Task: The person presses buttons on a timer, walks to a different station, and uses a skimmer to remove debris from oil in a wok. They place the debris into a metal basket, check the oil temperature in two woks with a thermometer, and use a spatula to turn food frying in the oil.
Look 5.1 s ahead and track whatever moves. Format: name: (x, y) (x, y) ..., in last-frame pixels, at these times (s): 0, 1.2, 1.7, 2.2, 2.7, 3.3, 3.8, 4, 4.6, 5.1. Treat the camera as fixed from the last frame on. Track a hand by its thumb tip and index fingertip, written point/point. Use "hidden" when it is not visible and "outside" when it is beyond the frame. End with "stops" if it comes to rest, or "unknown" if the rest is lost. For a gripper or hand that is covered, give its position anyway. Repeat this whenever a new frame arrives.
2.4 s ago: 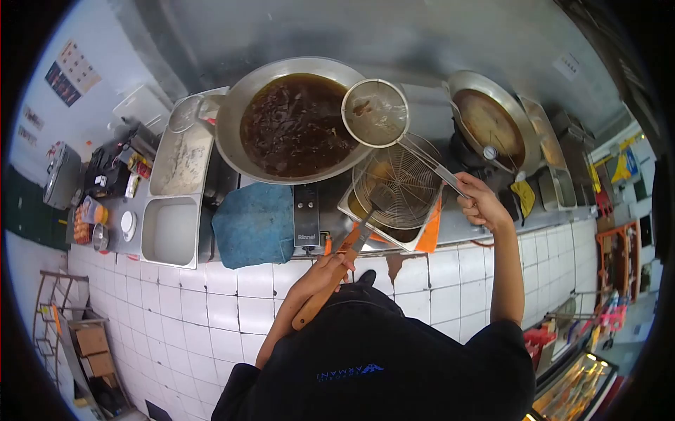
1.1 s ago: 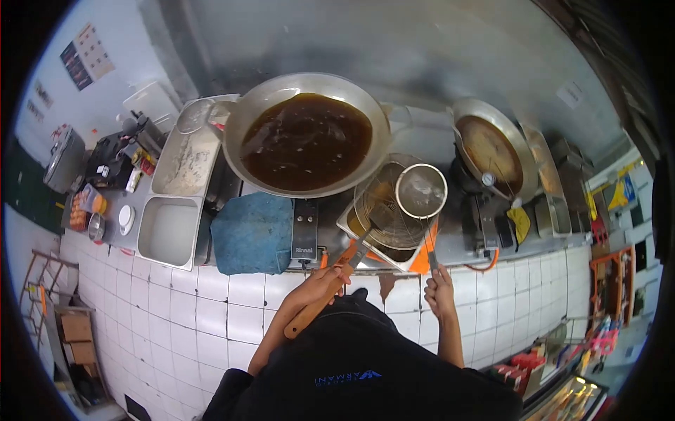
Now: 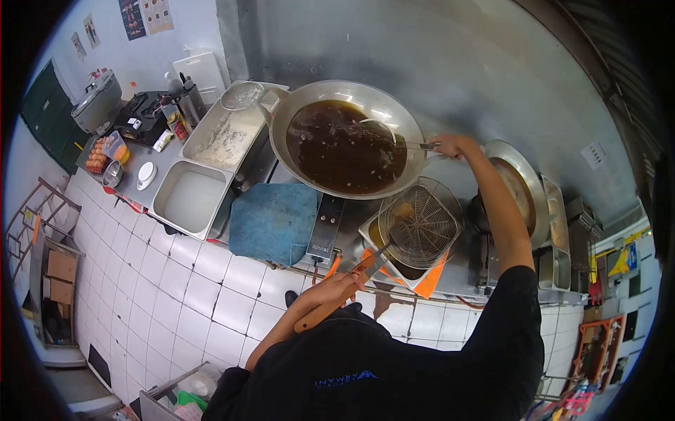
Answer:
fine mesh skimmer with metal handle: (374, 135) (441, 179) (428, 219) (443, 221) (431, 148) (353, 146) (302, 146) (301, 143) (396, 149) (426, 225)
left hand: (355, 274)/(361, 292) (354, 270)/(359, 288) (354, 267)/(359, 285) (354, 264)/(358, 281) (351, 260)/(356, 277) (347, 258)/(351, 273) (351, 260)/(356, 278) (352, 261)/(357, 279) (355, 266)/(360, 283) (358, 267)/(362, 283)
right hand: (435, 151)/(428, 146) (479, 266)/(481, 251) (445, 305)/(452, 281) (441, 302)/(448, 288) (433, 246)/(449, 225) (357, 198)/(371, 189) (352, 195)/(347, 187) (359, 197)/(350, 188) (439, 233)/(434, 220) (446, 305)/(454, 282)

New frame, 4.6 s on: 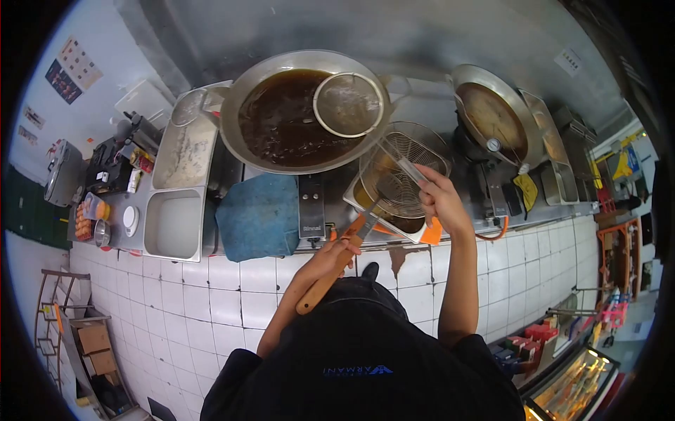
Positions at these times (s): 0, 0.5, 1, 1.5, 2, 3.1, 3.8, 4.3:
fine mesh skimmer with metal handle: (348, 105) (410, 173) (415, 168) (428, 157) (357, 80) (236, 123) (373, 99) (410, 165)
wire spider strainer with wooden handle: (395, 182) (401, 179) (401, 179) (394, 178) (381, 179) (391, 179) (394, 178) (399, 178)
right hand: (422, 182)/(414, 168) (455, 251)/(456, 225) (454, 250)/(457, 227) (435, 246)/(432, 238) (387, 159)/(402, 131) (304, 147)/(296, 140) (438, 198)/(435, 182) (451, 246)/(453, 221)

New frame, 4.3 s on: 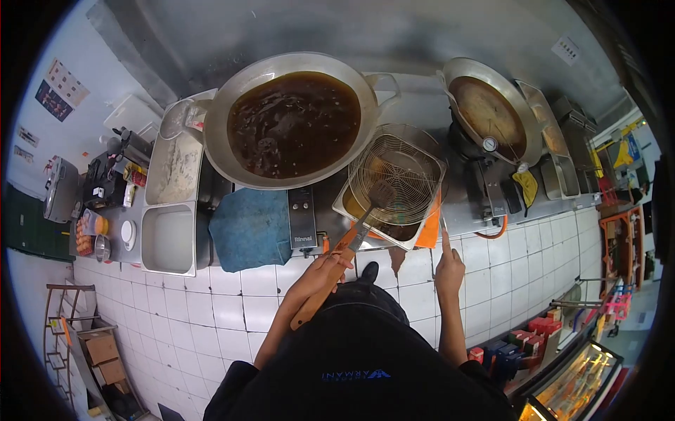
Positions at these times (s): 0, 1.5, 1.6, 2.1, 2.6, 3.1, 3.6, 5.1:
fine mesh skimmer with metal handle: (401, 172) (312, 104) (296, 114) (237, 124) (281, 98) (405, 135) (402, 166) (402, 166)
left hand: (336, 253)/(350, 268) (321, 252)/(334, 266) (321, 252)/(333, 267) (321, 253)/(333, 263) (324, 259)/(335, 272) (330, 265)/(338, 276) (335, 261)/(343, 273) (504, 163)/(502, 142)
right hand: (446, 255)/(447, 229) (295, 161)/(307, 156) (286, 163)/(292, 163) (269, 161)/(271, 159) (338, 168)/(329, 160) (442, 249)/(448, 223) (439, 262)/(444, 238) (472, 262)/(472, 247)

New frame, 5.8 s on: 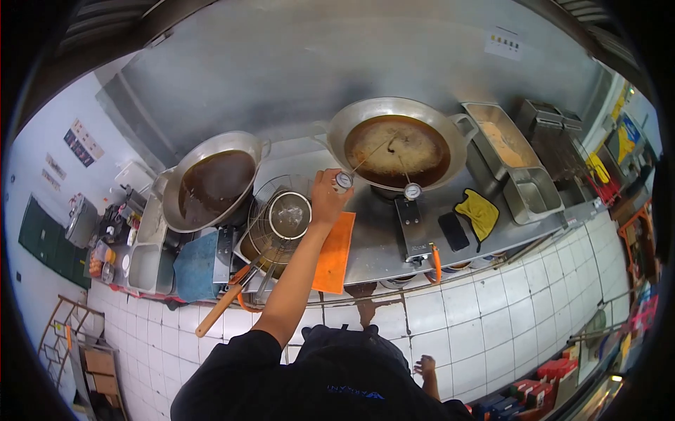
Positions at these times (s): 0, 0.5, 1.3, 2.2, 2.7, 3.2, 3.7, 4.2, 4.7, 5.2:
dial probe thermometer: (343, 180) (240, 205) (180, 238) (188, 232) stops
dial probe thermometer: (412, 191) (412, 191) (412, 191) (413, 191) (430, 213) (416, 244) (237, 212) (226, 211) stops
rectangular steel drip pan: (274, 241) (274, 241) (274, 241) (274, 241) (274, 241) (274, 241) (274, 241) (274, 241) (279, 246) (290, 247)
left hand: (351, 188)/(340, 172) (246, 213)/(227, 200) (187, 241)/(174, 233) (212, 285)/(211, 275) (260, 319)/(265, 306) (231, 306)/(234, 295) (175, 313)/(178, 308) (202, 288)/(208, 286) (233, 248)/(242, 253) (242, 269)/(247, 273)
right hand: (421, 358)/(422, 354) (409, 351)/(407, 348) (386, 345)/(384, 344) (402, 194)/(420, 186) (417, 215)/(435, 210) (398, 246)/(418, 237) (229, 218)/(238, 205) (217, 221)/(225, 206) (271, 309)/(275, 311) (277, 283)/(283, 283)

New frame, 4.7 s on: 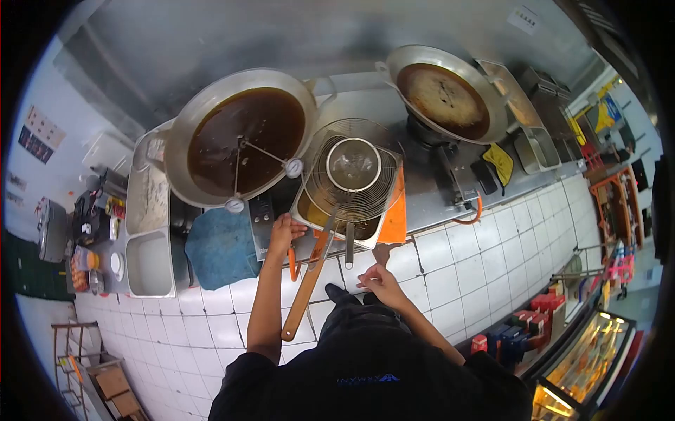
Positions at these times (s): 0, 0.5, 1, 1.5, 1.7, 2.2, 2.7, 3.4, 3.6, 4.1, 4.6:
fine mesh skimmer with metal handle: (353, 164) (353, 164) (353, 164) (353, 164) (353, 164) (353, 164) (364, 143) (476, 68) (479, 66) (462, 94) (435, 110)
wire spider strainer with wooden handle: (348, 180) (348, 180) (348, 180) (348, 180) (348, 180) (348, 180) (375, 164) (370, 157) (366, 160) (371, 158) (376, 158)
rectangular steel drip pan: (343, 201) (356, 200) (358, 194) (366, 181) (369, 176) (386, 169) stops
orange cloth: (393, 216) (393, 216) (402, 198) (398, 173) (405, 175) (434, 188) (425, 194) stops
left hand: (287, 212)/(295, 217) (306, 236)/(312, 240) (318, 231)/(322, 232) (359, 230)/(365, 230) (373, 226)/(379, 225) (394, 221)/(397, 215) (429, 243)/(410, 228) (428, 221)/(406, 213) (437, 219)/(410, 198) (432, 224)/(417, 205) (423, 225)/(411, 204)
right hand: (365, 276)/(366, 277) (379, 245)/(379, 244) (411, 213)/(410, 201) (401, 174)/(393, 161) (401, 167)/(394, 157) (436, 174)/(436, 179) (439, 184)/(438, 184) (518, 116)/(517, 104) (512, 110)/(513, 93) (496, 123)/(489, 114) (503, 132)/(489, 127)

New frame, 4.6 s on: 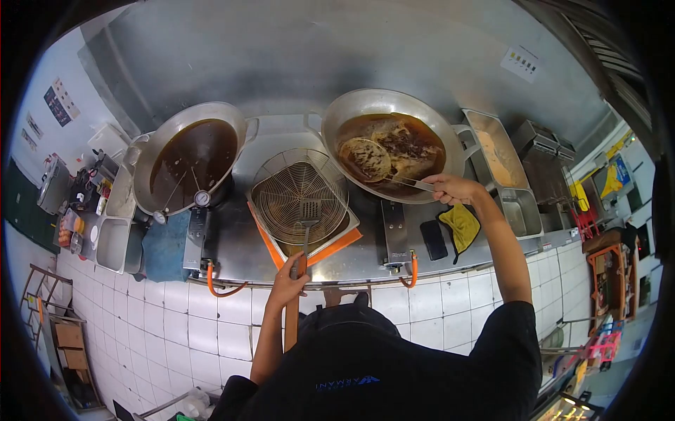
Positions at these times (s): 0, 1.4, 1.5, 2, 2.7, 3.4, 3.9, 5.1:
fine mesh skimmer with metal handle: (366, 160) (297, 178) (296, 201) (297, 198) (286, 161) (442, 112) (387, 140) (346, 144)
wire spider strainer with wooden handle: (304, 202) (297, 212) (295, 212) (295, 213) (303, 214) (299, 209) (300, 210) (296, 213)
left hand: (307, 277)/(302, 254) (289, 284)/(286, 279) (287, 283)/(285, 277) stops
right hand: (435, 191)/(421, 184) (373, 241)/(363, 214) (370, 245)/(355, 218) (367, 248)/(350, 222) (348, 235)/(339, 226) (461, 156)/(465, 145) (432, 170)/(426, 164) (417, 197)/(406, 188)

